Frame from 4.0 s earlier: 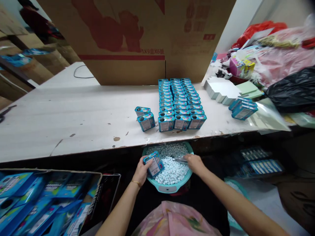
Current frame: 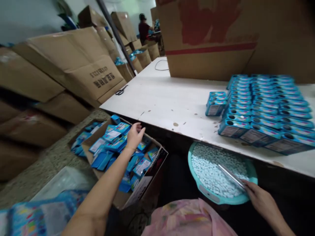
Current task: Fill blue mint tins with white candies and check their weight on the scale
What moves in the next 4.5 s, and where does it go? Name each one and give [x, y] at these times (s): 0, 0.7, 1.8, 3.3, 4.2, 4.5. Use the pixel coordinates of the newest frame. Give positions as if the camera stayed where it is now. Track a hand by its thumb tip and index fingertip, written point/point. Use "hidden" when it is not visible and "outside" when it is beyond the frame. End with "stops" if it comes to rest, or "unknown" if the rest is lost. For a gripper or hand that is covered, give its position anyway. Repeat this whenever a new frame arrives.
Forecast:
metal scoop: [232, 177] [225, 176] [245, 182] [226, 161] [228, 173] [224, 168]
blue mint tin: [142, 167] [137, 167] [182, 199] [206, 161] [209, 161] [211, 159]
left hand: [147, 129]/[143, 123] [139, 166]/[137, 159] [173, 193]/[181, 179] [203, 165]/[202, 154] [206, 160]/[204, 155] [206, 159]/[204, 153]
right hand: [243, 186]/[238, 180] [236, 186]/[233, 182] [269, 195]/[256, 189] [246, 165]/[235, 163] [238, 179]/[229, 173] [229, 170]/[223, 167]

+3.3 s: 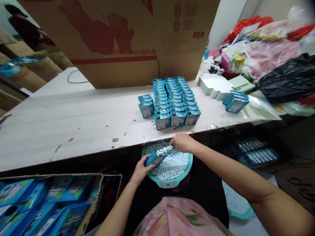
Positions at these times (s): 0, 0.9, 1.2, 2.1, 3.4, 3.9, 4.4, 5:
metal scoop: [165, 150] [176, 156] [174, 154] [165, 150] [171, 149] [166, 151] [169, 151] [180, 155]
right hand: [176, 145]/[172, 147] [182, 156]/[177, 156] [177, 154]/[173, 153] [177, 145]/[172, 147] [182, 147]/[176, 149] [177, 146]/[171, 147] [179, 147]/[176, 150] [187, 155]/[182, 155]

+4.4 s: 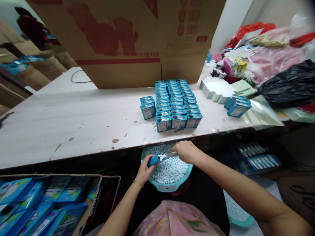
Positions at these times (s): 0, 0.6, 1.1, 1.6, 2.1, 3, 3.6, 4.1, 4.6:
metal scoop: [169, 155] [180, 158] [169, 158] [166, 157] [178, 146] [176, 162] [181, 160] [189, 157] [171, 157]
blue mint tin: [155, 160] [154, 161] [150, 160] [153, 162] [146, 146] [148, 116] stops
blue mint tin: hidden hidden hidden hidden hidden [81, 216] [80, 232] [82, 223] [110, 187]
left hand: [155, 164]/[154, 156] [152, 163]/[149, 157] [148, 165]/[145, 157] [154, 166]/[153, 158] [142, 152]/[140, 144] [92, 211]/[90, 202] outside/[86, 221] [84, 228]/[84, 215] [111, 188]/[109, 181]
right hand: [180, 151]/[176, 153] [188, 158]/[182, 159] [179, 156]/[175, 156] [178, 154]/[175, 157] [189, 147]/[183, 147] [184, 165]/[181, 163] [189, 162]/[187, 159] [196, 157]/[191, 157] [175, 160]/[170, 158]

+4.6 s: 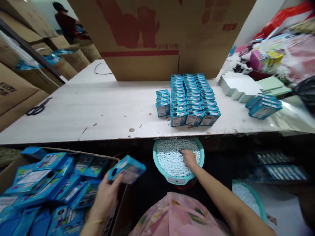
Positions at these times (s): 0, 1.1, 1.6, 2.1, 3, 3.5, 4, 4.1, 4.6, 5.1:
metal scoop: [182, 152] [180, 149] [189, 148] [184, 154] [180, 149] [187, 154] [181, 152] [182, 150] [177, 150] [193, 154]
blue mint tin: [127, 170] [170, 152] [168, 151] [172, 154] [170, 151] [167, 155] [161, 154] [162, 152] [168, 152] [163, 155]
left hand: [128, 171]/[126, 165] [174, 156]/[173, 148] [169, 154]/[167, 148] [170, 149]/[169, 148] [173, 155]/[171, 148] [166, 150]/[165, 149] [161, 154]/[159, 148] [163, 154]/[161, 148] [171, 155]/[170, 148] [162, 152]/[161, 149]
right hand: [186, 155]/[181, 153] [187, 149]/[186, 148] [203, 149]/[198, 150] [187, 154]/[183, 153] [187, 147]/[186, 149] [194, 156]/[189, 155] [191, 152]/[187, 150] [192, 149]/[187, 148] [187, 148]/[184, 148] [202, 154]/[199, 155]

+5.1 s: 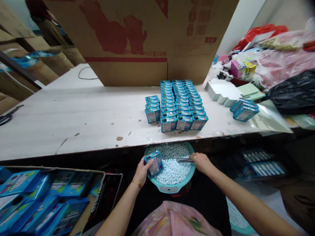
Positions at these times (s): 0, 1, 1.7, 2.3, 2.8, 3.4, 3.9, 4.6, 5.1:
metal scoop: [185, 160] [173, 155] [187, 146] [184, 159] [181, 164] [180, 163] [185, 161] [178, 160] [173, 161]
blue mint tin: [154, 163] [162, 158] [152, 149] [153, 121] stops
blue mint tin: hidden hidden hidden hidden [100, 188] [94, 208] [133, 201] [138, 195] [144, 171]
left hand: [153, 160]/[152, 157] [166, 162]/[164, 155] [153, 154]/[150, 145] [96, 145]/[93, 142] [103, 190]/[97, 187] [82, 207]/[77, 189] [131, 198]/[131, 181] [138, 210]/[140, 184] [142, 173]/[141, 166]
right hand: [193, 159]/[190, 161] [185, 153]/[180, 156] [199, 148]/[193, 147] [192, 163]/[190, 160] [188, 166]/[186, 164] [187, 166]/[185, 164] [194, 163]/[190, 162] [181, 161]/[177, 161] [177, 159]/[173, 159]

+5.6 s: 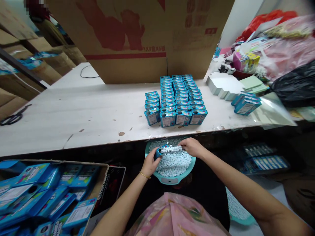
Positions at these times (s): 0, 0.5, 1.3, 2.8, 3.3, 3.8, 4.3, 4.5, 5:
metal scoop: [172, 149] [172, 149] [174, 154] [185, 151] [176, 154] [173, 150] [169, 150] [182, 151] [175, 155]
left hand: [161, 157]/[161, 148] [162, 158]/[163, 149] [157, 153]/[156, 149] [156, 157]/[153, 149] [157, 153]/[156, 148] [159, 158]/[158, 149] [162, 159]/[161, 150] [157, 157]/[155, 148] [158, 153]/[156, 148]
right hand: [184, 146]/[178, 148] [182, 145]/[179, 146] [179, 154]/[176, 153] [194, 150]/[191, 152] [179, 153]/[176, 153] [183, 147]/[178, 148] [179, 148]/[178, 151] [194, 150]/[189, 151] [178, 154]/[174, 153]

